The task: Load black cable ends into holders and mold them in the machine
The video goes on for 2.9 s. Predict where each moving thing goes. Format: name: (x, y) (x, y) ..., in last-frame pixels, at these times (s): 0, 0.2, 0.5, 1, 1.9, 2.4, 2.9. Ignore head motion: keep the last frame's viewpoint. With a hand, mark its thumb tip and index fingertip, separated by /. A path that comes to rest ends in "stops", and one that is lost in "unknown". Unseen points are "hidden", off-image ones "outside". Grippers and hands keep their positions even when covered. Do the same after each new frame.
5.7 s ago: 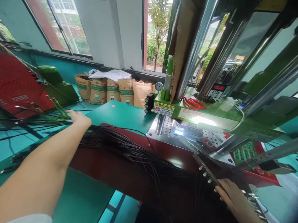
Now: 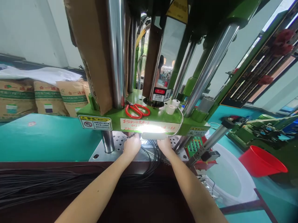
left hand: (138, 139)/(138, 139) (138, 138)/(138, 138) (146, 135)/(144, 136) (142, 138)/(143, 136) (148, 137)/(148, 137) (147, 136)/(146, 135) (146, 140)/(145, 137)
right hand: (159, 137)/(158, 137) (158, 137)/(157, 135) (158, 136)/(157, 136) (154, 136)/(152, 136) (150, 135)/(148, 135) (150, 138)/(149, 138) (147, 139)/(148, 138)

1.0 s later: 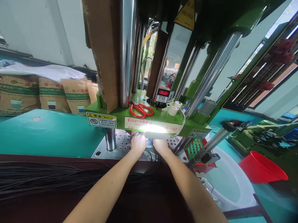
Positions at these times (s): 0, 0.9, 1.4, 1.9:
right hand: (155, 137)/(153, 136) (151, 135)/(149, 136) (151, 138)/(151, 138) (149, 139)/(149, 138)

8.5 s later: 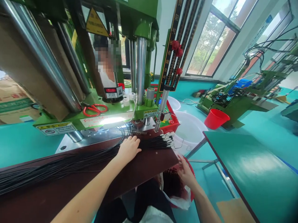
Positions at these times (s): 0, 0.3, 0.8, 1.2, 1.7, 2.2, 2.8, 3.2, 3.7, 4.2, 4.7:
bunch of black cables with metal plugs: hidden hidden (145, 138) (142, 137) (145, 142) (113, 115) (136, 159) (138, 165) (145, 170) (144, 163) (142, 164)
left hand: (139, 149)/(138, 145) (139, 148)/(138, 144) (138, 143)/(136, 143) (137, 143)/(135, 143) (138, 149)/(136, 153) (111, 130)/(112, 136) (137, 168)/(134, 173) (140, 170)/(137, 174) (145, 164)/(146, 167) (149, 162)/(148, 168) (148, 158)/(148, 164)
right hand: (180, 170)/(178, 155) (185, 163)/(183, 152) (175, 160)/(170, 151) (142, 167)/(136, 166) (153, 139)/(151, 131) (153, 152)/(152, 178) (141, 160)/(139, 162) (151, 139)/(145, 141) (153, 141)/(146, 141) (142, 143)/(132, 143) (135, 163)/(129, 149)

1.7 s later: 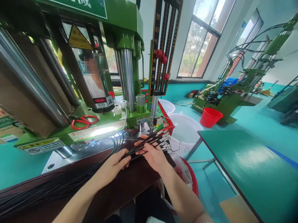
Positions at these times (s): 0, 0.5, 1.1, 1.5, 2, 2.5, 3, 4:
bunch of black cables with metal plugs: (137, 149) (101, 125) (129, 169) (132, 174) (139, 178) (138, 172) (137, 173) (124, 175)
left hand: (131, 157)/(129, 162) (100, 141)/(102, 147) (130, 177)/(128, 184) (134, 179)/(131, 184) (140, 172)/(141, 175) (143, 170)/(142, 176) (142, 165)/(143, 172) (131, 163)/(130, 169)
right hand: (145, 145)/(143, 137) (148, 158)/(148, 185) (136, 168)/(134, 170) (143, 145)/(137, 148) (145, 148)/(139, 148) (134, 150)/(124, 151) (128, 172)/(122, 158) (146, 156)/(139, 153)

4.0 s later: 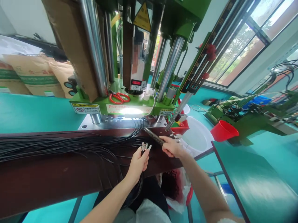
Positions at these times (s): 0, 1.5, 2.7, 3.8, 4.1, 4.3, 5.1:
metal cable holder bar: (156, 138) (156, 144) (153, 145) (150, 147) (149, 149) (148, 150) (148, 151)
bunch of black cables with metal plugs: (142, 156) (152, 160) (147, 160) (141, 164) (142, 165) (141, 166) (141, 169)
left hand: (151, 148)/(147, 153) (161, 153)/(157, 160) (150, 148)/(150, 152) (140, 146)/(138, 152) (146, 148)/(141, 155) (145, 148)/(140, 154) (140, 146)/(133, 158)
right hand: (162, 147)/(156, 142) (164, 153)/(159, 146) (162, 155)/(157, 147) (161, 158)/(155, 150) (161, 158)/(154, 152) stops

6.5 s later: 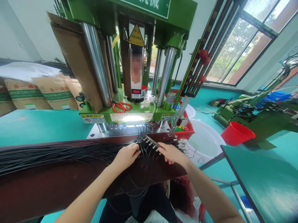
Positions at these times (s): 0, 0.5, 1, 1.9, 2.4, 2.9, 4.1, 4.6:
metal cable holder bar: (156, 145) (151, 140) stops
left hand: (139, 151)/(138, 153) (126, 140)/(125, 144) (127, 141)/(125, 144) (126, 141)/(125, 144) (126, 140)/(125, 143) (126, 140)/(125, 143) (139, 120)/(140, 120) (135, 118)/(140, 117)
right hand: (159, 149)/(156, 147) (164, 136)/(160, 134) (162, 138)/(158, 137) (157, 130)/(154, 129) unknown

